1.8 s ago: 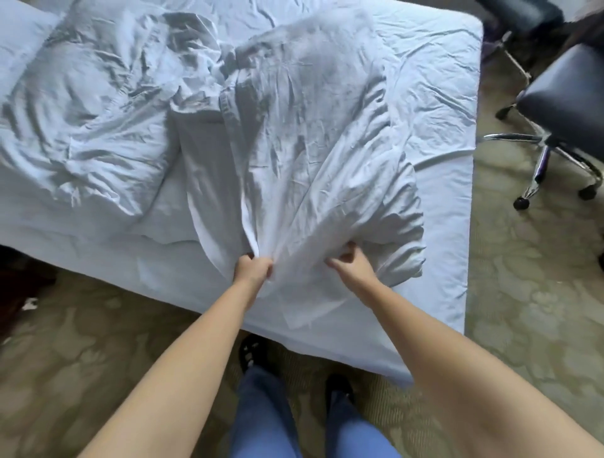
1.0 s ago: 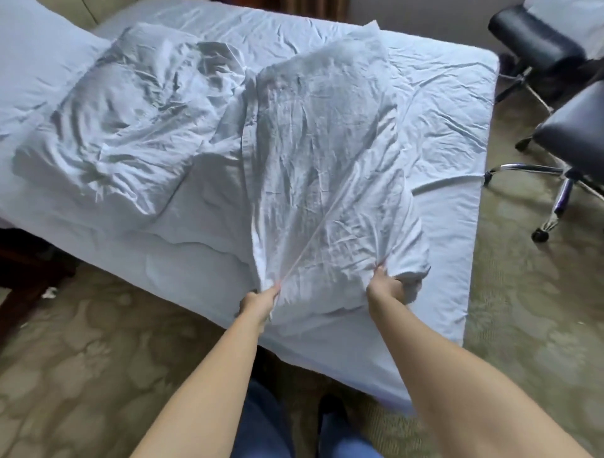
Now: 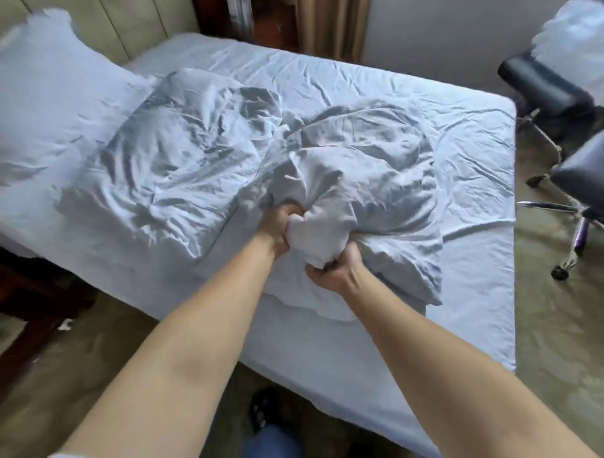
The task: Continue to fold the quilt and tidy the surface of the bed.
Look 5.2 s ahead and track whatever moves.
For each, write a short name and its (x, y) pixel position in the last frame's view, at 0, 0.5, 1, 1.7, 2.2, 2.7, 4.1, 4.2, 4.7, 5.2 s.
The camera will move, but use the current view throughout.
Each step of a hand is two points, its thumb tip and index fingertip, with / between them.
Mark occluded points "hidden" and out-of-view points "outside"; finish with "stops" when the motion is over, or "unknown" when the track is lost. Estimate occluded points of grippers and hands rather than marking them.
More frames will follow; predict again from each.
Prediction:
white quilt: (264, 189) (245, 186) (258, 177) (252, 171) (249, 158) (257, 149) (251, 141) (250, 141) (249, 136) (246, 157)
left hand: (302, 205)/(308, 207) (242, 266)/(244, 267) (229, 216)/(238, 219) (268, 145)/(255, 143) (276, 146)/(277, 133) (284, 134)/(282, 133) (267, 94)/(269, 93) (263, 107)/(263, 112) (281, 89)/(287, 96) (264, 131)/(270, 146)
right hand: (329, 229)/(320, 229) (277, 270)/(281, 278) (272, 186)/(288, 176) (279, 156)/(305, 132) (311, 127)/(318, 129) (298, 98)/(294, 114) (279, 117)/(277, 119) (286, 109)/(281, 109) (261, 92)/(261, 100) (274, 143)/(276, 141)

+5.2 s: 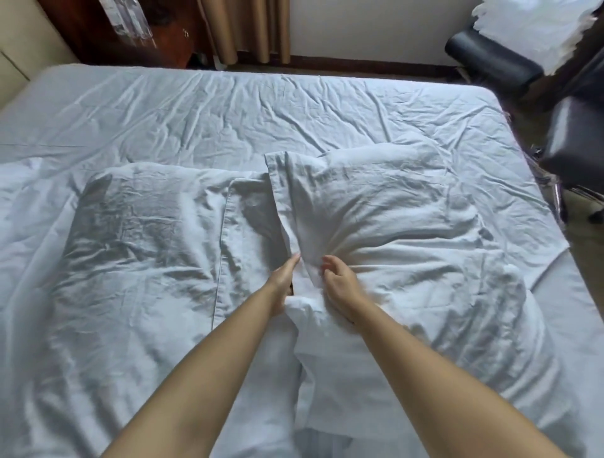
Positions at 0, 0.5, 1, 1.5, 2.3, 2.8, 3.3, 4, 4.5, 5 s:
white quilt: (288, 302) (310, 359) (342, 411) (331, 401) (322, 387) (304, 403) (305, 382) (340, 457) (327, 399) (334, 436)
left hand: (299, 254)/(311, 269) (374, 388)/(347, 366) (395, 426)/(388, 407) outside (366, 409)/(340, 383) (298, 294)/(292, 285) (279, 375)/(284, 361) outside outside (340, 447)/(320, 405)
right hand: (326, 273)/(319, 260) (386, 343)/(379, 312) (418, 431)/(431, 370) outside/(388, 432) (434, 413)/(425, 400) (461, 361)/(457, 344) outside/(365, 407) (503, 456)/(485, 443) (443, 452)/(430, 399) outside/(515, 435)

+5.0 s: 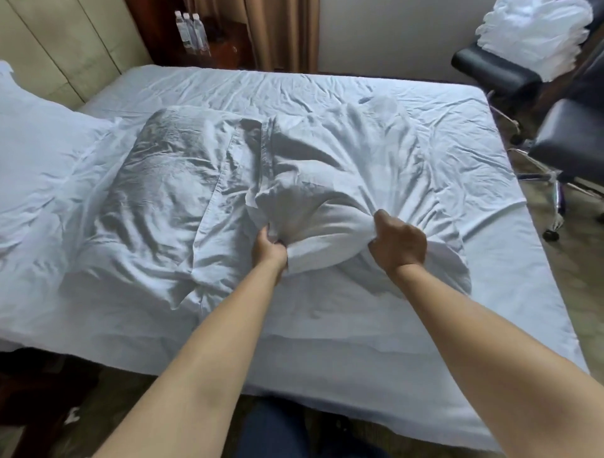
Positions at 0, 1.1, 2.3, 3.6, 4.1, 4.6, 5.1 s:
white quilt: (269, 217) (278, 206) (281, 218) (285, 216) (283, 213) (264, 210) (261, 210)
left hand: (277, 243)/(270, 225) (296, 290)/(304, 238) (291, 332)/(299, 308) (289, 268)/(287, 270) (233, 237)/(242, 223) (221, 249)/(227, 232) (203, 244)/(219, 230)
right hand: (381, 232)/(380, 221) (324, 290)/(336, 238) (342, 341)/(333, 311) (320, 286)/(321, 277) (280, 240)/(275, 229) (261, 245)/(261, 233) (246, 222)/(246, 207)

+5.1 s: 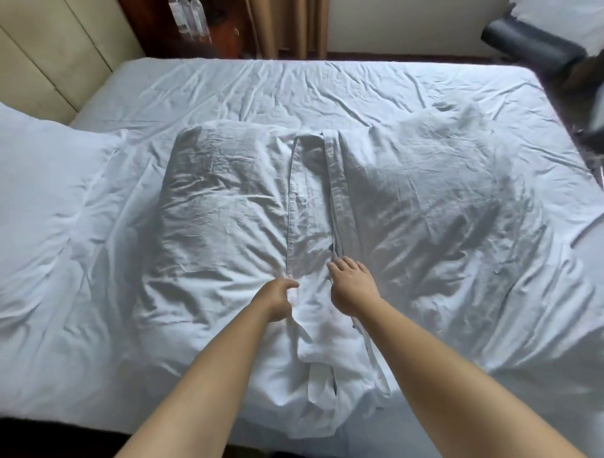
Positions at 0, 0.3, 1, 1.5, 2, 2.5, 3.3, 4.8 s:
white quilt: (349, 260) (363, 268) (289, 263) (274, 255) (276, 257) (343, 263) (421, 260) (541, 212)
left hand: (285, 308)/(295, 284) (237, 303)/(254, 283) (131, 262)/(144, 247) (182, 265)/(158, 256) (184, 266)/(163, 274) (210, 218)/(196, 224) (339, 183)/(311, 183) outside
right hand: (337, 279)/(329, 256) (313, 284)/(305, 260) (202, 256)/(207, 235) (194, 272)/(212, 243) (203, 272)/(219, 242) (253, 238)/(272, 205) (370, 212)/(367, 205) outside/(580, 240)

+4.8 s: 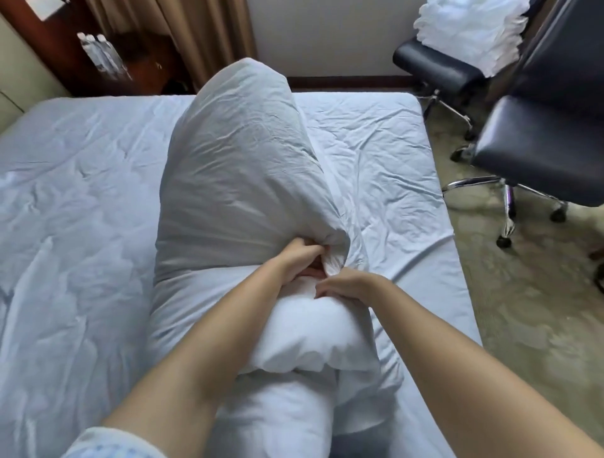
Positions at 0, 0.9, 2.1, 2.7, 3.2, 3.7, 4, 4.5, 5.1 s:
white quilt: (264, 264) (275, 310) (324, 309) (305, 315) (318, 343) (303, 335) (294, 334) (307, 367) (276, 347)
left hand: (328, 255)/(333, 255) (221, 368)/(214, 347) (356, 395)/(337, 364) (235, 393)/(233, 358) (256, 421)/(260, 389) (225, 449)/(222, 412) (191, 443)/(187, 423) outside outside
right hand: (314, 295)/(322, 287) (313, 310)/(308, 299) (376, 336)/(369, 299) (322, 419)/(304, 351) (366, 369)/(349, 346) (349, 395)/(335, 376) (314, 423)/(304, 399) (298, 429)/(288, 408) outside

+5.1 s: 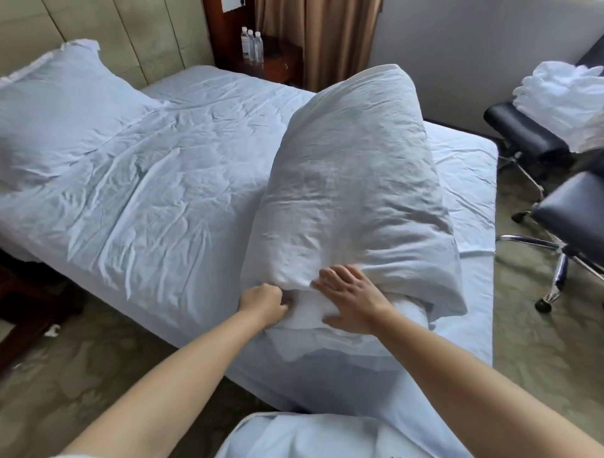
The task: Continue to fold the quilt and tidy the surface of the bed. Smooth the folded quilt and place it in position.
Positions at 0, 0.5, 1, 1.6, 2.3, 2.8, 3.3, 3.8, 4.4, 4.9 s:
white quilt: (349, 217) (366, 227) (374, 229) (382, 219) (372, 222) (373, 216) (371, 214) (370, 209) (369, 212) (350, 204)
left hand: (288, 298)/(274, 301) (346, 324)/(336, 307) (374, 306)/(363, 293) (374, 286)/(366, 287) (365, 293)/(389, 260) (397, 285)/(392, 243) (385, 255)/(377, 254) (385, 253)/(382, 257) (327, 295)/(337, 231) (292, 286)/(289, 234)
right hand: (328, 326)/(319, 287) (415, 291)/(418, 241) (420, 298)/(454, 264) (370, 322)/(415, 267) (447, 290)/(452, 272) (392, 326)/(406, 291) (378, 309)/(395, 270) (374, 273)/(376, 274) (382, 284)/(374, 260) (324, 303)/(305, 269)

